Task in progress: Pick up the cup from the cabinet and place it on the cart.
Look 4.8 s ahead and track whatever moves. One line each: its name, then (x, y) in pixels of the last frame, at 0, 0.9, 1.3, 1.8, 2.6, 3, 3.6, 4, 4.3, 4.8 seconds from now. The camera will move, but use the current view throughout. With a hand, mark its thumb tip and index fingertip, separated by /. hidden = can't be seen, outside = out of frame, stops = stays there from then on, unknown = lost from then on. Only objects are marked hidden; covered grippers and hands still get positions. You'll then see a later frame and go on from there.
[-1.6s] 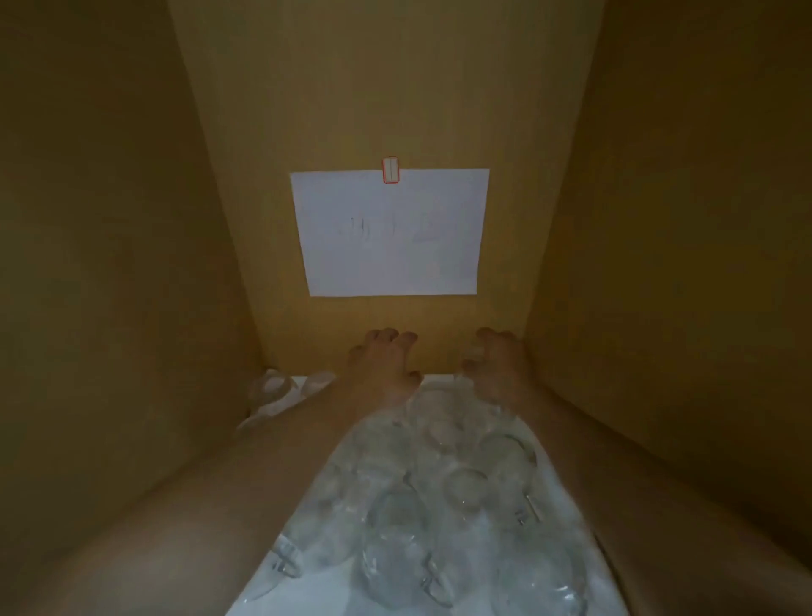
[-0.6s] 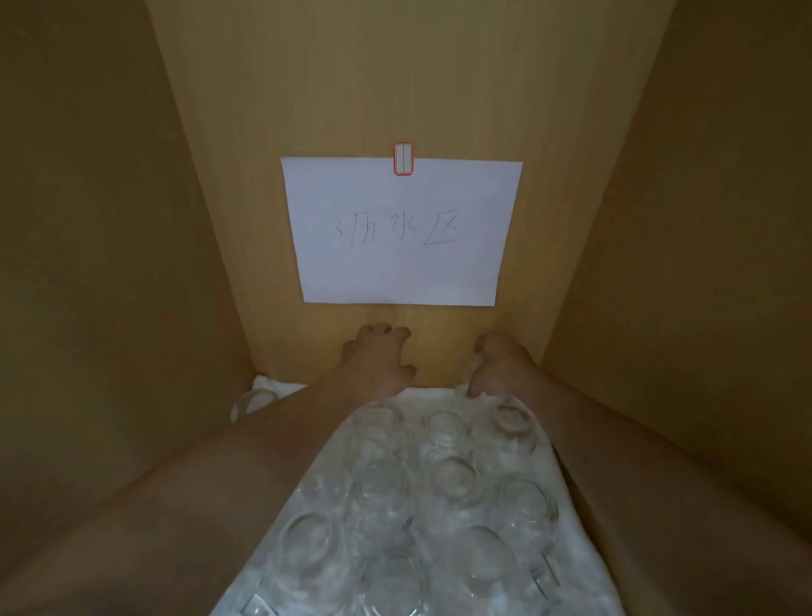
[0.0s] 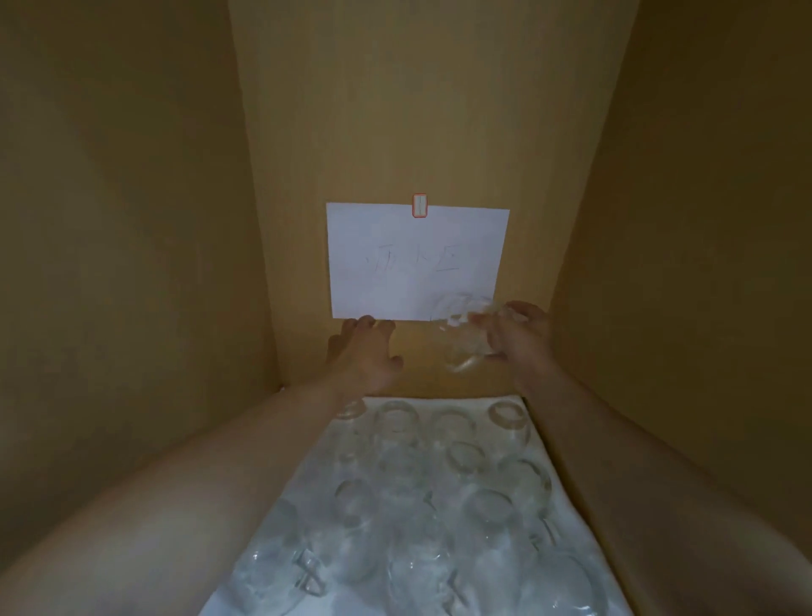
dimpled glass mug with handle: (464, 329) (411, 326) (403, 336) (393, 332) (442, 311) (467, 365) (616, 546) hidden hidden hidden
tall clear glass tumbler: hidden hidden hidden hidden (320, 291) (333, 319) (458, 425) outside hidden hidden
left hand: (400, 357)/(389, 322) (312, 412)/(308, 371) (315, 439)/(315, 392) (306, 431)/(311, 388) (330, 294)/(294, 298) (361, 332)/(359, 335) (541, 460)/(485, 403) outside unknown
right hand: (468, 315)/(495, 308) (426, 317)/(411, 317) (418, 327)/(405, 335) (407, 322)/(392, 330) (439, 301)/(419, 310) (474, 344)/(441, 351) (607, 544)/(558, 470) unknown

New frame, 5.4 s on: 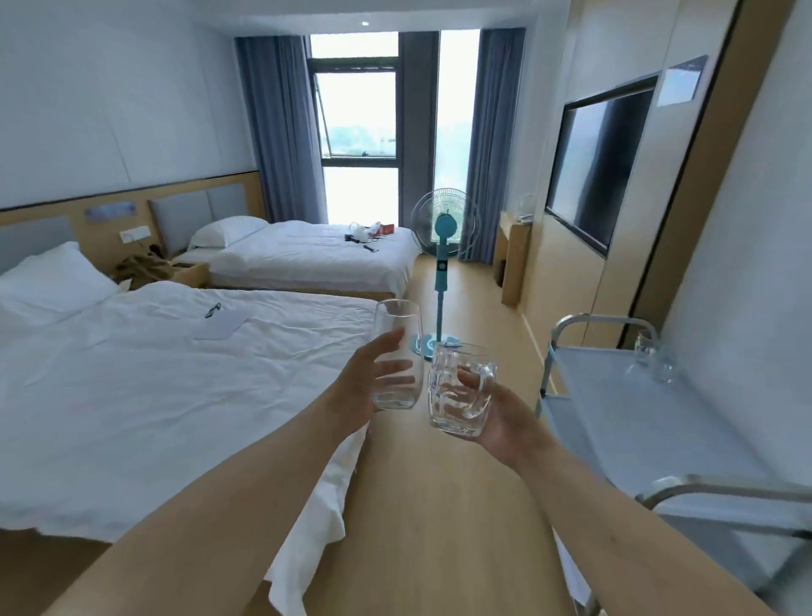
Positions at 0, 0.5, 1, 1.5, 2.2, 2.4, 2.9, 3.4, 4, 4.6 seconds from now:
dimpled glass mug with handle: (461, 390) (506, 381) (531, 338) (563, 330) (591, 330) (590, 329) (631, 355) (656, 377) (663, 377) (659, 391)
tall clear glass tumbler: (396, 354) (452, 347) (487, 318) (525, 307) (571, 305) (574, 308) (603, 331) (628, 353) (637, 358) (639, 359)
left hand: (407, 334)/(405, 345) (459, 330)/(458, 347) (497, 303)/(493, 319) (537, 298)/(536, 315) (579, 294)/(580, 311) (584, 297)/(583, 314) (609, 330)/(609, 331) (627, 359)/(629, 351) (634, 366)/(639, 355) (632, 365)/(641, 356)
right hand: (452, 381)/(439, 373) (497, 368)/(493, 365) (525, 324)/(522, 331) (554, 316)/(553, 327) (588, 319)/(592, 328) (585, 318)/(591, 330) (627, 343)/(638, 356) (645, 368)/(668, 379) (641, 376)/(677, 379) (648, 393)/(679, 395)

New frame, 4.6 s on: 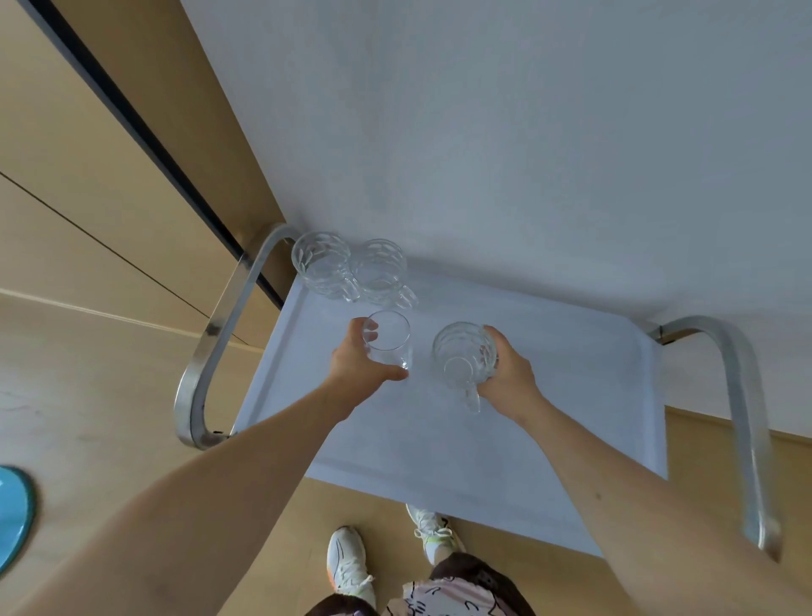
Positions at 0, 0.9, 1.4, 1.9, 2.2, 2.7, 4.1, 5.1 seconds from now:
dimpled glass mug with handle: (463, 357) (461, 299) (439, 281) (431, 281) (435, 280) (433, 278) (440, 283) (440, 283)
tall clear glass tumbler: (388, 340) (385, 332) (383, 331) (382, 337) (381, 346) (374, 341) (345, 381) outside
left hand: (407, 371)/(377, 327) (405, 361)/(373, 318) (403, 359)/(371, 317) (402, 364)/(369, 318) (401, 374)/(369, 326) (395, 371)/(361, 322) (366, 423)/(335, 360) outside
right hand: (468, 383)/(479, 331) (446, 328)/(478, 272) (427, 308)/(454, 249) (416, 306)/(448, 245) (424, 318)/(465, 256) (423, 306)/(454, 249) (418, 415)/(457, 333) outside/(462, 562)

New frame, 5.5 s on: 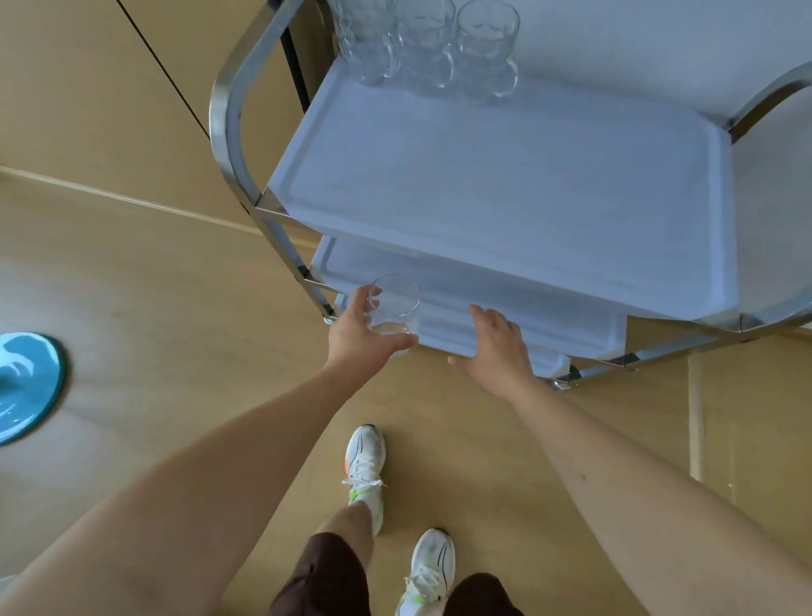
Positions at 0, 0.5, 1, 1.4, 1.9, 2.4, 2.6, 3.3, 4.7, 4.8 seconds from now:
tall clear glass tumbler: (393, 311) (390, 279) (398, 251) (400, 246) (426, 216) (442, 177) (443, 169) (442, 161) hidden hidden
left hand: (415, 335)/(384, 292) (409, 294)/(382, 264) (415, 262)/(389, 233) (410, 265)/(387, 227) (401, 242)/(394, 225) (405, 242)/(399, 230) (404, 242)/(399, 230) (405, 242)/(399, 231) (392, 295)/(378, 266) (389, 304)/(377, 273)
right hand: (450, 355)/(475, 305) (432, 301)/(450, 272) (430, 274)/(444, 251) (387, 275)/(413, 241) (407, 244)/(439, 217) (422, 202)/(456, 181) (424, 193)/(457, 175) (424, 184)/(453, 170) (416, 304)/(442, 289) (417, 316)/(444, 300)

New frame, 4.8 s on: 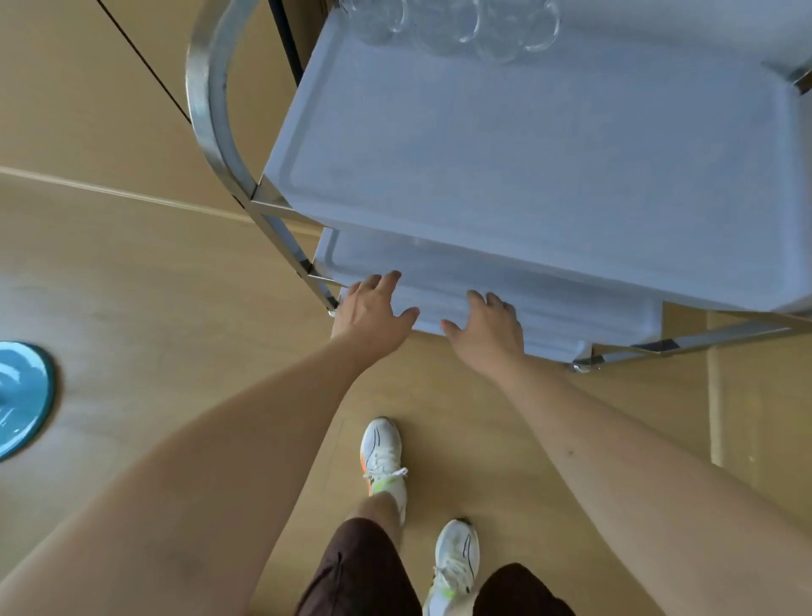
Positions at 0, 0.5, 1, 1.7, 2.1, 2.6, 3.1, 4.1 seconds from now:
left hand: (413, 305)/(395, 269) (507, 306)/(496, 239) outside unknown
right hand: (445, 316)/(471, 295) (537, 336)/(581, 297) outside unknown

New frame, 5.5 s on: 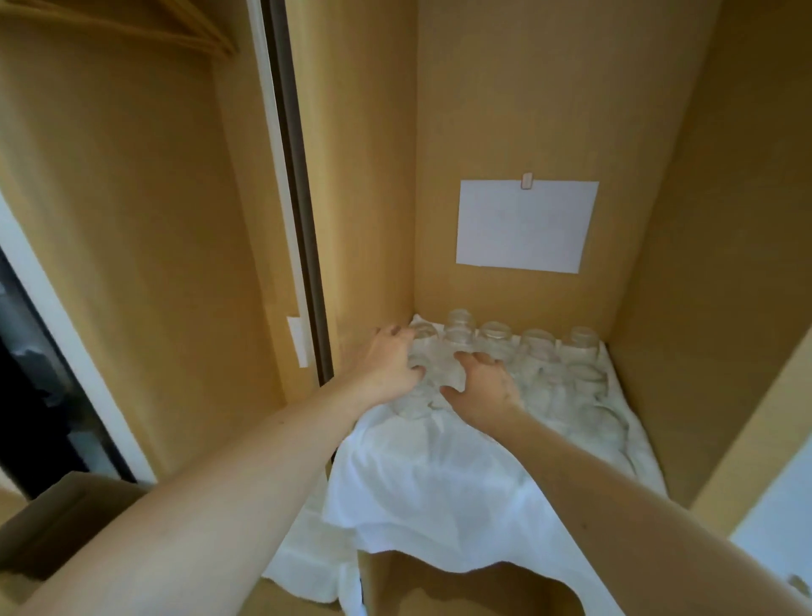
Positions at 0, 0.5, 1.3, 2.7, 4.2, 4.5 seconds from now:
dimpled glass mug with handle: (495, 339) (495, 339) (492, 333) (506, 276) (630, 336) (735, 398)
tall clear glass tumbler: (459, 326) (459, 326) (460, 321) (453, 244) (496, 291) (591, 321)
left hand: (425, 365)/(419, 331) (459, 338)/(450, 316) (475, 318)/(467, 298) (473, 248)/(455, 227) (521, 320)/(522, 295) (632, 327)/(623, 320)
right hand: (444, 384)/(458, 356) (482, 347)/(495, 323) (477, 333)/(489, 320) (496, 257)/(524, 257) (615, 337)/(597, 329) (739, 390)/(694, 375)

